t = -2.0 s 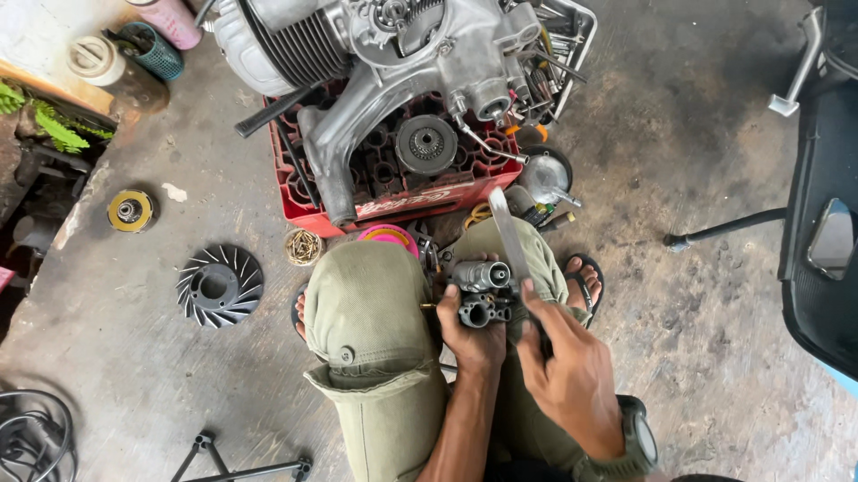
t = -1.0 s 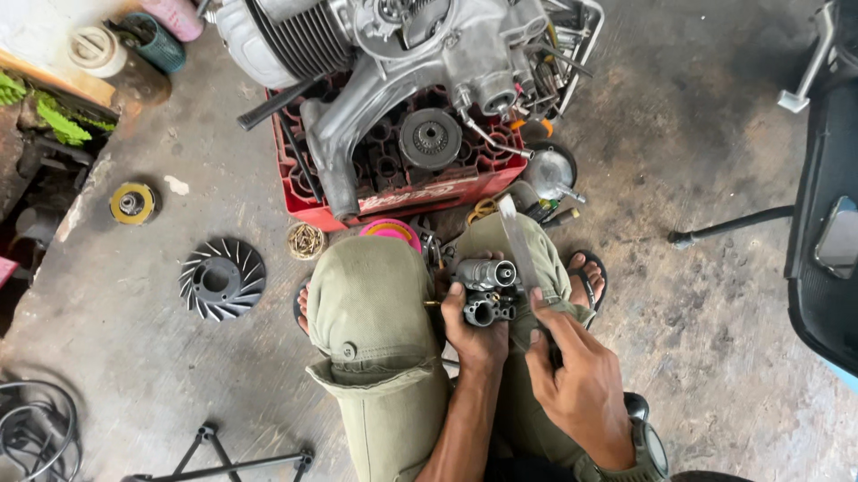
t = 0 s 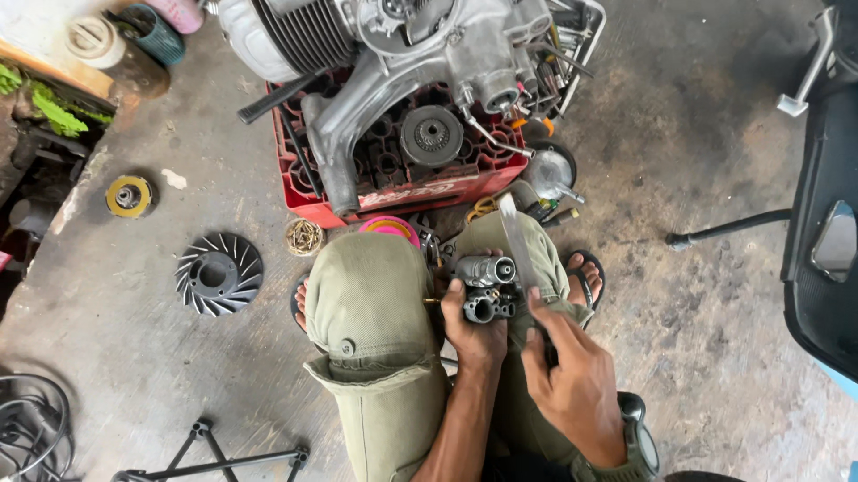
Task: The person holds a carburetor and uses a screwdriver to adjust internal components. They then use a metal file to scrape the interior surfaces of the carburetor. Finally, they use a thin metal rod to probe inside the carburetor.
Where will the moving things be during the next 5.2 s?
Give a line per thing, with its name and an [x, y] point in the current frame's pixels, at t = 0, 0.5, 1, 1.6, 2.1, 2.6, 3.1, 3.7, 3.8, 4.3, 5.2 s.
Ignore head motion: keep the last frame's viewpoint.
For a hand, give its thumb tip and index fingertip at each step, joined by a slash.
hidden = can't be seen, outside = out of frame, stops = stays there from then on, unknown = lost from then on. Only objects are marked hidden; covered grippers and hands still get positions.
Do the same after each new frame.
flat metal file with black and yellow handle: [530, 284] [526, 253] [529, 275] [533, 273] [539, 287] [538, 265] [539, 278] [542, 285] [536, 263] [541, 283] [543, 283]
right hand: [533, 343]/[530, 304] [532, 311]/[527, 274] [535, 332]/[530, 297] [538, 331]/[533, 293] [541, 343]/[538, 301] [537, 322]/[536, 277] [545, 335]/[540, 292] [544, 341]/[540, 302] [538, 319]/[535, 275] [542, 341]/[543, 294] [547, 340]/[541, 304]

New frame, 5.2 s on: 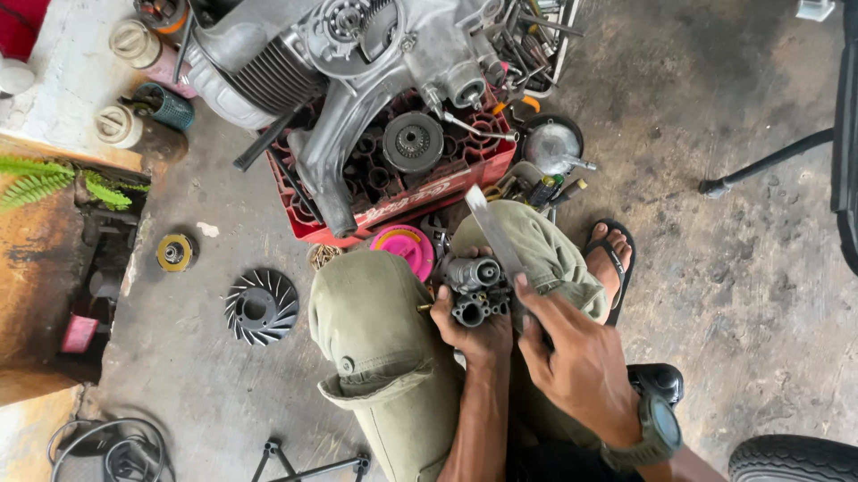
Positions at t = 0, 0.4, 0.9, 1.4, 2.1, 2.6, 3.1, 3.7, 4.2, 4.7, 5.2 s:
flat metal file with black and yellow handle: [517, 273] [509, 257] [515, 274] [511, 261] [518, 273] [512, 266] [514, 254] [546, 224] [532, 225] [534, 231] [536, 235]
right hand: [531, 329]/[518, 294] [520, 313]/[509, 274] [532, 331]/[517, 289] [525, 317]/[512, 277] [532, 328]/[515, 291] [526, 321]/[514, 281] [532, 308]/[514, 289] [543, 255]/[520, 247] [515, 259]/[510, 269] [496, 298]/[498, 264] [507, 289]/[499, 261]

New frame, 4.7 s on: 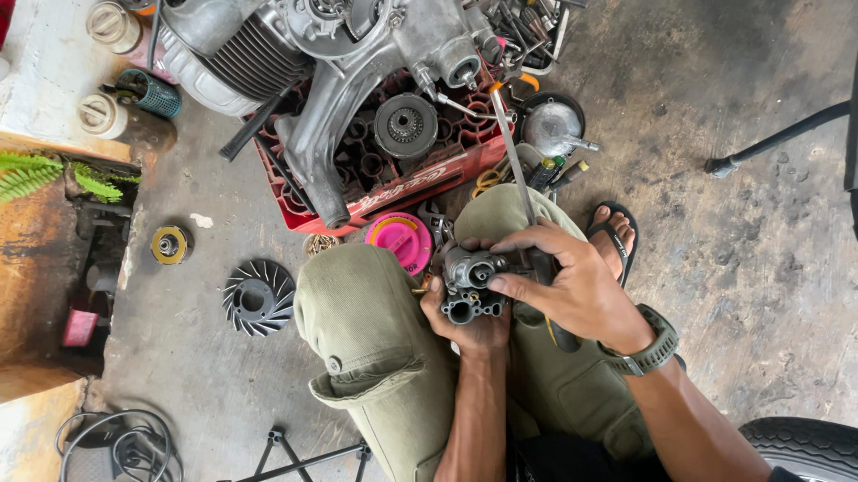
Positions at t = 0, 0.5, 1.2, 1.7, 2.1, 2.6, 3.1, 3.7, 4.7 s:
gray metal carburetor: [473, 285] [475, 284] [481, 294] [476, 296] [475, 298] [466, 298] [317, 323] [345, 307] [340, 316]
flat metal file with black and yellow handle: [531, 218] [532, 223] [546, 236] [543, 241] [541, 242] [525, 239] [530, 172] [624, 134] [498, 184]
left hand: [437, 292]/[451, 254] [436, 291]/[449, 255] [441, 296]/[459, 258] [437, 298]/[458, 261] [437, 296]/[458, 264] [429, 301]/[448, 262] [268, 341]/[275, 297] [300, 319]/[315, 279] [299, 324]/[313, 296]
right hand: [491, 290]/[493, 254] [503, 281]/[494, 250] [533, 281]/[517, 283] [515, 301]/[510, 286] [508, 307]/[504, 279] [500, 305]/[497, 278] [531, 195]/[553, 146] [614, 152]/[632, 135] [509, 198]/[516, 188]

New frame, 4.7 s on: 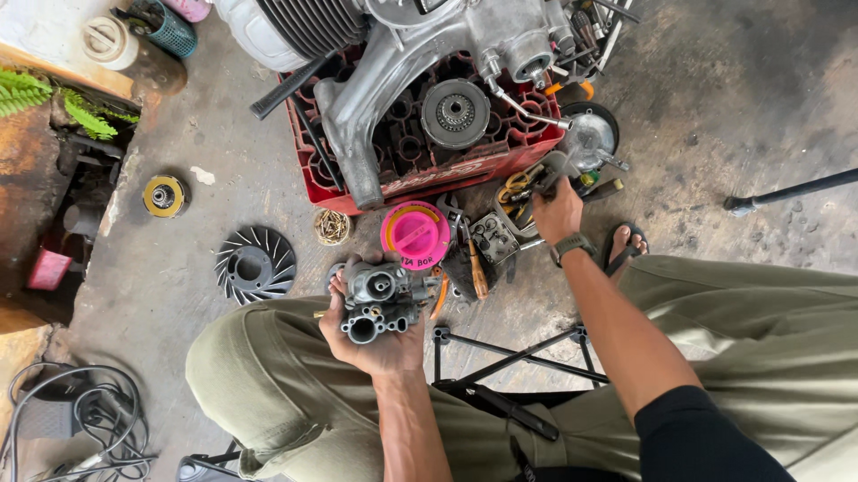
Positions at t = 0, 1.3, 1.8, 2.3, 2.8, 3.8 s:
gray metal carburetor: [379, 300] [450, 274] [469, 292] [473, 309] stops
flat metal file with black and yellow handle: [534, 185] [543, 205] stops
long screwdriver with black and yellow handle: hidden [602, 173] [694, 151] [794, 142] [732, 230] [707, 260]
left hand: [335, 303]/[353, 274] [411, 275]/[429, 245] [430, 292]/[451, 262] [432, 306]/[465, 272] [436, 301]/[456, 270] [427, 307]/[452, 266]
right hand: [542, 201]/[551, 193] [604, 184]/[610, 168] [750, 126]/[743, 154] outside/[820, 111] [715, 240]/[645, 245] [595, 316]/[595, 299]

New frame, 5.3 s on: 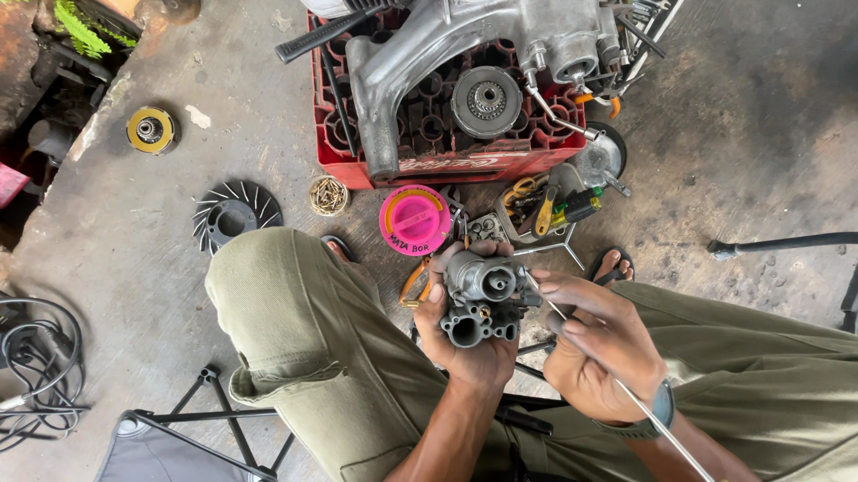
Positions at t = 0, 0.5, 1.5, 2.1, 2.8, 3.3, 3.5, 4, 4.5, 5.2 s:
long screwdriver with black and yellow handle: [657, 423] [655, 428] [637, 435] [626, 446] [660, 442] [693, 430] [723, 403] [722, 361] [712, 324] [726, 314]
left hand: [438, 301]/[461, 259] [433, 302]/[452, 262] [435, 300]/[455, 258] [431, 302]/[456, 256] [431, 299]/[452, 254] [439, 300]/[451, 261] [445, 298]/[459, 260] [446, 291]/[460, 253] [451, 284]/[466, 252] [453, 286]/[473, 250]
right hand: [568, 338]/[574, 329] [562, 333]/[568, 321] [553, 331]/[555, 318] [552, 351]/[557, 327] [558, 334]/[554, 329] [563, 317]/[568, 322] [573, 309]/[575, 310] [569, 296]/[578, 299] [566, 285]/[572, 286] [573, 283]/[582, 284]

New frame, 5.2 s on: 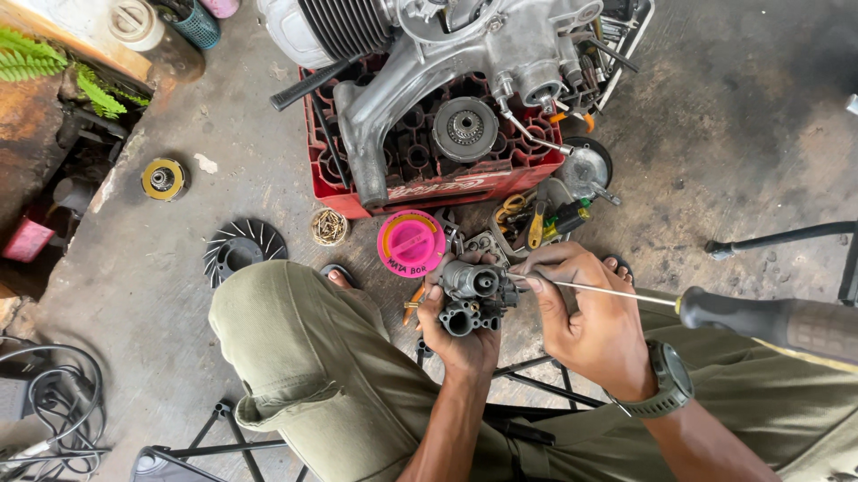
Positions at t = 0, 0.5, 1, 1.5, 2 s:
long screwdriver with black and yellow handle: [673, 304] [670, 320] [665, 316] [708, 308] [664, 412]
right hand: [536, 287]/[547, 288] [542, 288]/[541, 290] [543, 294]/[545, 295] [550, 291]/[558, 289] [556, 310]/[547, 284]

